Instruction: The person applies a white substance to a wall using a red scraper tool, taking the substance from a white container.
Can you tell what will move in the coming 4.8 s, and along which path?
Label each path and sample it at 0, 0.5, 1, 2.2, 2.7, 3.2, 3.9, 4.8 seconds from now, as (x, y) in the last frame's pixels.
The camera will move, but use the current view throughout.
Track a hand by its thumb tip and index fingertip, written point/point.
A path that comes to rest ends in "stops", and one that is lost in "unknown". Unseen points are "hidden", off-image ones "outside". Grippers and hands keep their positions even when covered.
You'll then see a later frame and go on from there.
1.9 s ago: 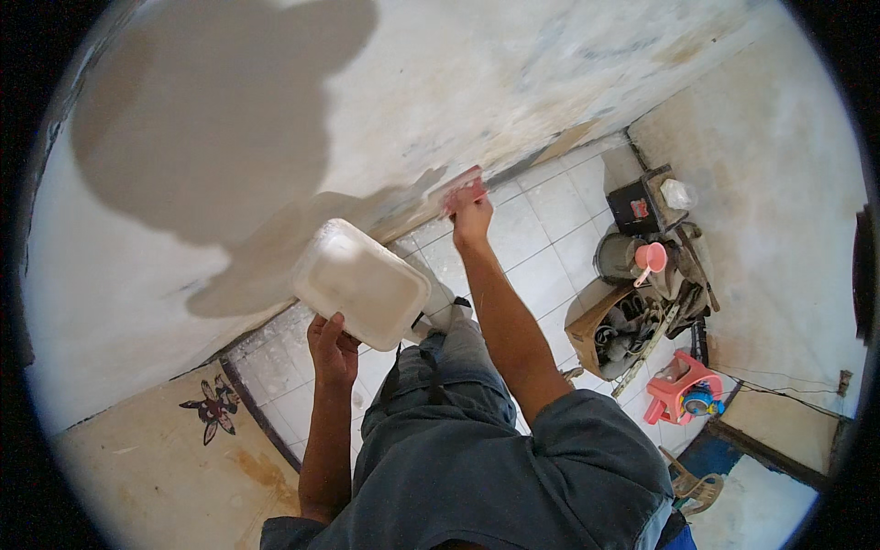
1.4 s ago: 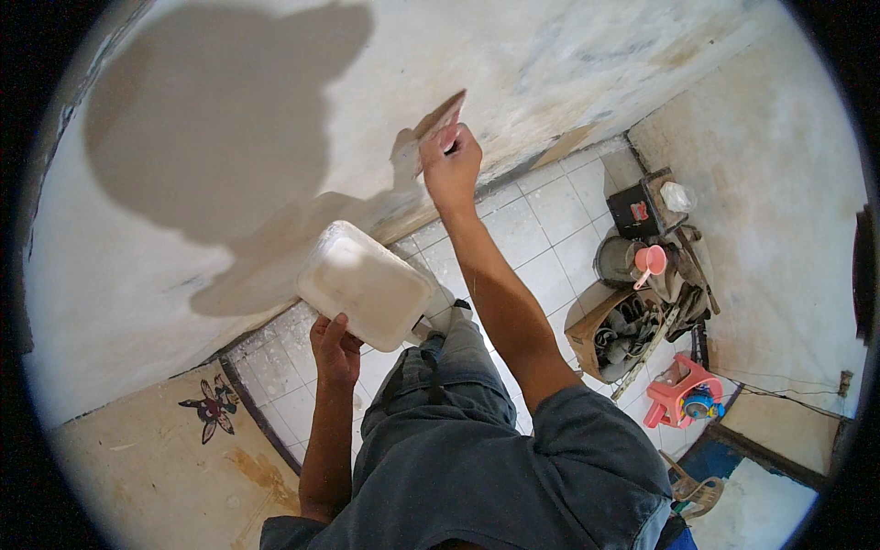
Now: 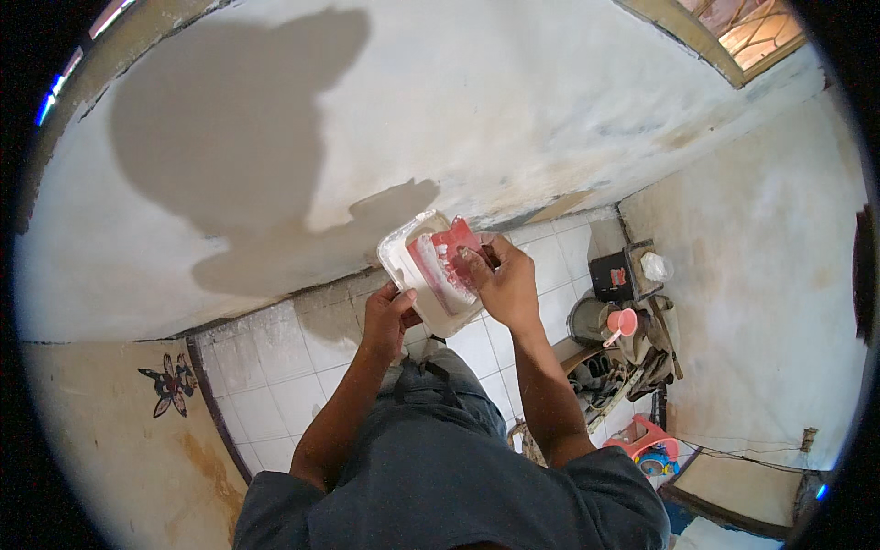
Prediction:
white rectangular container: (432, 272) (439, 265) (440, 263) (448, 263) (448, 264) (449, 263) (449, 263) (473, 253)
red plastic scraper: (450, 261) (461, 246) (442, 248) (471, 239) (457, 250) (478, 246) (464, 247) (515, 253)
left hand: (411, 290)/(417, 278) (418, 282)/(423, 269) (421, 278)/(427, 266) (429, 279)/(436, 265) (430, 281)/(436, 267) (429, 280)/(437, 267) (434, 280)/(441, 269) (453, 265)/(459, 258)
right hand: (473, 255)/(474, 248) (480, 238)/(481, 221) (466, 235)/(467, 223) (484, 230)/(485, 214) (484, 244)/(487, 233) (502, 242)/(505, 228) (482, 250)/(487, 232) (544, 249)/(542, 246)

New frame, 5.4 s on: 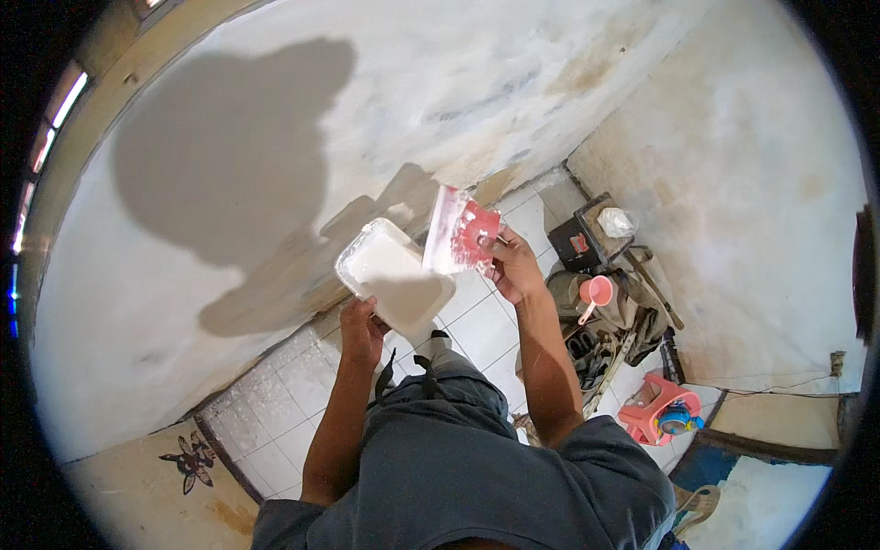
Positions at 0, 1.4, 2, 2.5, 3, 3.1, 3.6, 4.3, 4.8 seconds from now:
white rectangular container: (395, 279) (401, 284) (407, 281) (399, 284) (420, 273) (412, 276) (414, 285) (440, 293) (435, 286)
red plastic scraper: (461, 231) (483, 175) (507, 155) (438, 180) (474, 144) (440, 170) (446, 167) (453, 262) (439, 279)
left hand: (372, 300)/(379, 287) (389, 310)/(386, 295) (392, 308)/(390, 294) (391, 306)/(388, 293) (405, 298)/(402, 285) (398, 301)/(396, 288) (398, 310)/(395, 298) (427, 306)/(429, 298) (426, 298)/(426, 289)
right hand: (484, 242)/(481, 231) (488, 177)/(491, 170) (501, 161)/(504, 159) (451, 189)/(455, 186) (466, 148)/(469, 153) (437, 176)/(441, 180) (438, 179)/(442, 180) (474, 250)/(476, 234) (451, 274)/(452, 261)

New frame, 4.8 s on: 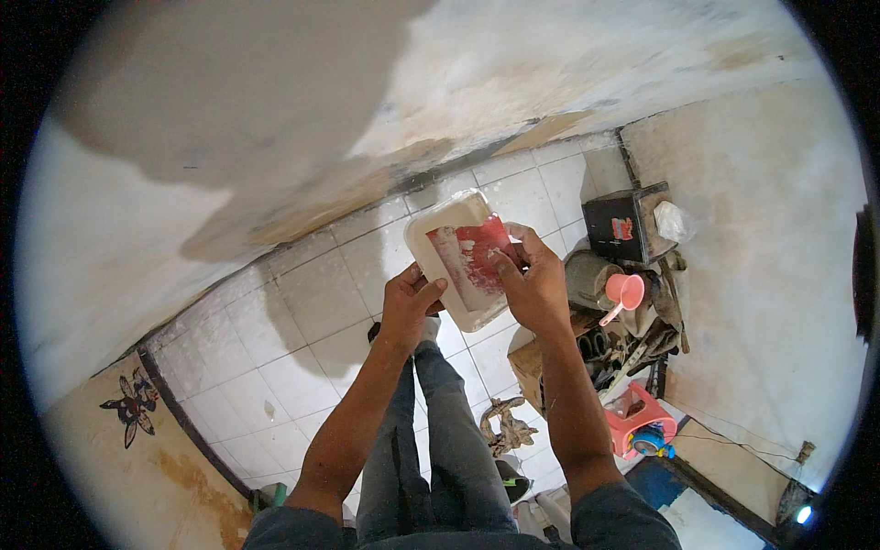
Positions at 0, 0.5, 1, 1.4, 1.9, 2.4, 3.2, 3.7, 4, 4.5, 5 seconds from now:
white rectangular container: (461, 261) (443, 232) (428, 218) (408, 244) (402, 258) (391, 264) (372, 281) (374, 287) (385, 283) (407, 270) (434, 262)
red plastic scraper: (474, 257) (473, 229) (490, 157) (506, 94) (476, 140) (534, 132) (486, 161) (451, 156) (525, 94) (491, 235) (458, 253)
left hand: (444, 280)/(443, 260) (429, 250)/(430, 237) (405, 239)/(408, 225) (388, 266)/(391, 252) (380, 280)/(382, 269) (367, 290)/(370, 278) (351, 305)/(352, 290) (355, 311)/(353, 300) (359, 311)/(359, 299) (387, 295)/(389, 280) (421, 282)/(421, 267)
right hand: (499, 255)/(502, 231) (502, 218)/(498, 206) (509, 174)/(508, 164) (515, 96)/(509, 81) (488, 146)/(495, 130) (548, 154)/(542, 138) (485, 163)/(482, 160) (456, 166)/(455, 169) (498, 110)/(508, 112) (513, 249)/(521, 244) (483, 251)/(487, 241)

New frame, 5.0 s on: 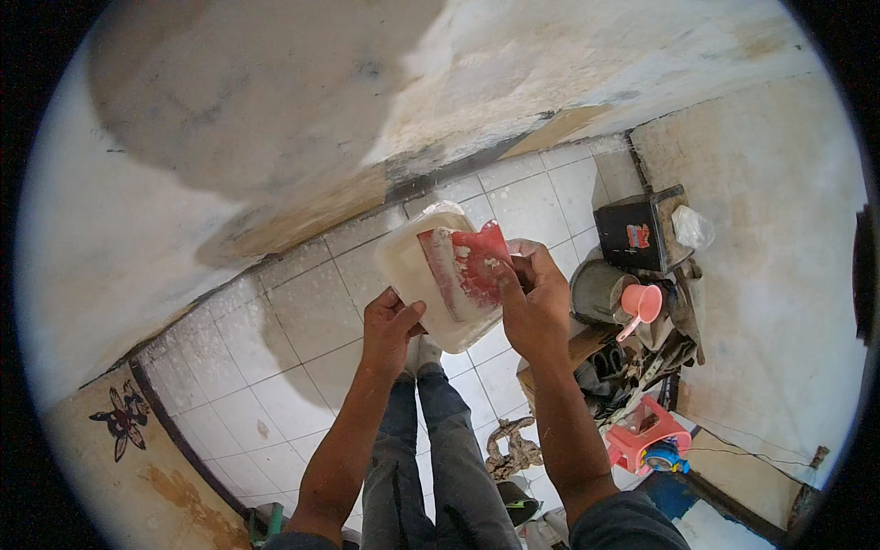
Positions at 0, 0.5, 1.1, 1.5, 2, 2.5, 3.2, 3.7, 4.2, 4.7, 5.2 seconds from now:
white rectangular container: (439, 278) (445, 275) (412, 260) (398, 269) (383, 282) (363, 296) (352, 308) (355, 313) (352, 316) (351, 327) (363, 327)
red plastic scraper: (467, 267) (452, 270) (477, 210) (463, 156) (464, 172) (530, 81) (396, 97) (507, 68) (373, 168) (419, 140) (431, 152)
left hand: (422, 302)/(423, 283) (425, 299)/(427, 280) (387, 288)/(391, 270) (372, 297)/(376, 278) (357, 311)/(360, 296) (338, 331)/(337, 307) (325, 339)/(325, 323) (331, 348)/(327, 320) (330, 346)/(328, 332) (331, 356)/(331, 343) (338, 358)/(337, 343)
right hand: (500, 264)/(504, 251) (485, 264)/(488, 245) (511, 217)/(505, 206) (480, 166)/(481, 156) (473, 180)/(473, 158) (563, 111)/(553, 89) (381, 138)/(396, 131) (524, 59)/(529, 61) (377, 207)/(384, 198) (443, 130)/(437, 130) (443, 143)/(445, 137)

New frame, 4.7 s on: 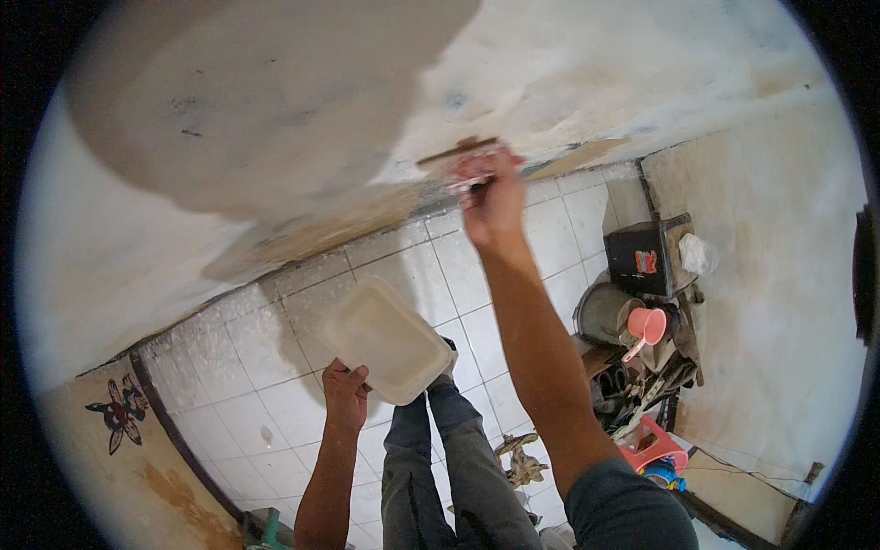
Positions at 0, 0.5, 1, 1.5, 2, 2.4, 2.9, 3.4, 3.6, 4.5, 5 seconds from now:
white rectangular container: (385, 340) (398, 339) (408, 342) (435, 333) (502, 301) (543, 268) (548, 232) (531, 215) (522, 221) (496, 260) (483, 268)
red plastic scraper: (472, 165) (476, 175) (615, 157) (551, 264) (556, 297) (572, 261) (581, 221) (583, 177) (576, 163) (636, 127) (593, 137)
left hand: (364, 366)/(363, 354) (371, 369)/(369, 355) (384, 367)/(382, 348) (411, 356)/(408, 344) (486, 323)/(481, 308) (531, 288)/(524, 275) (532, 250)/(531, 238) (512, 230)/(511, 218) (500, 233)/(501, 220) (477, 275)/(476, 262) (461, 287)/(461, 274)
right hand: (496, 158)/(490, 157) (487, 168)/(490, 162) (603, 155)/(606, 148) (544, 282)/(547, 269) (586, 296)/(585, 284) (597, 263)/(598, 250) (608, 214)/(601, 209) (604, 196)/(600, 185) (594, 179)/(593, 173) (660, 133)/(658, 129) (613, 134)/(607, 131)

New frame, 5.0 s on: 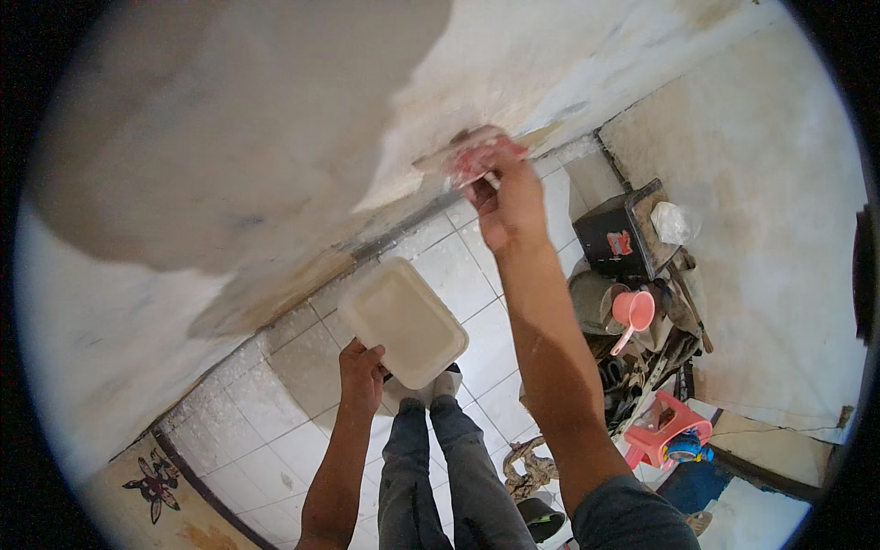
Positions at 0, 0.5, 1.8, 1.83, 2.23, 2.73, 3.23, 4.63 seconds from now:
white rectangular container: (403, 322) (407, 328) (401, 344) (400, 344) (415, 349) (421, 350) (434, 364) (443, 384)
red plastic scraper: (474, 155) (534, 180) (562, 146) (560, 151) (471, 203) (458, 125) (405, 150) (517, 245)
left hand: (382, 347)/(383, 331) (382, 357)/(383, 336) (376, 372)/(375, 351) (374, 372)/(373, 351) (392, 370)/(391, 358) (402, 374)/(400, 356) (423, 382)/(422, 367) (421, 408)/(419, 390)
right hand: (498, 143)/(491, 141) (554, 197)/(552, 180) (569, 152)/(572, 140) (567, 154)/(569, 144) (472, 225)/(474, 212) (461, 150)/(464, 150) (404, 194)/(415, 200) (512, 287)/(521, 269)

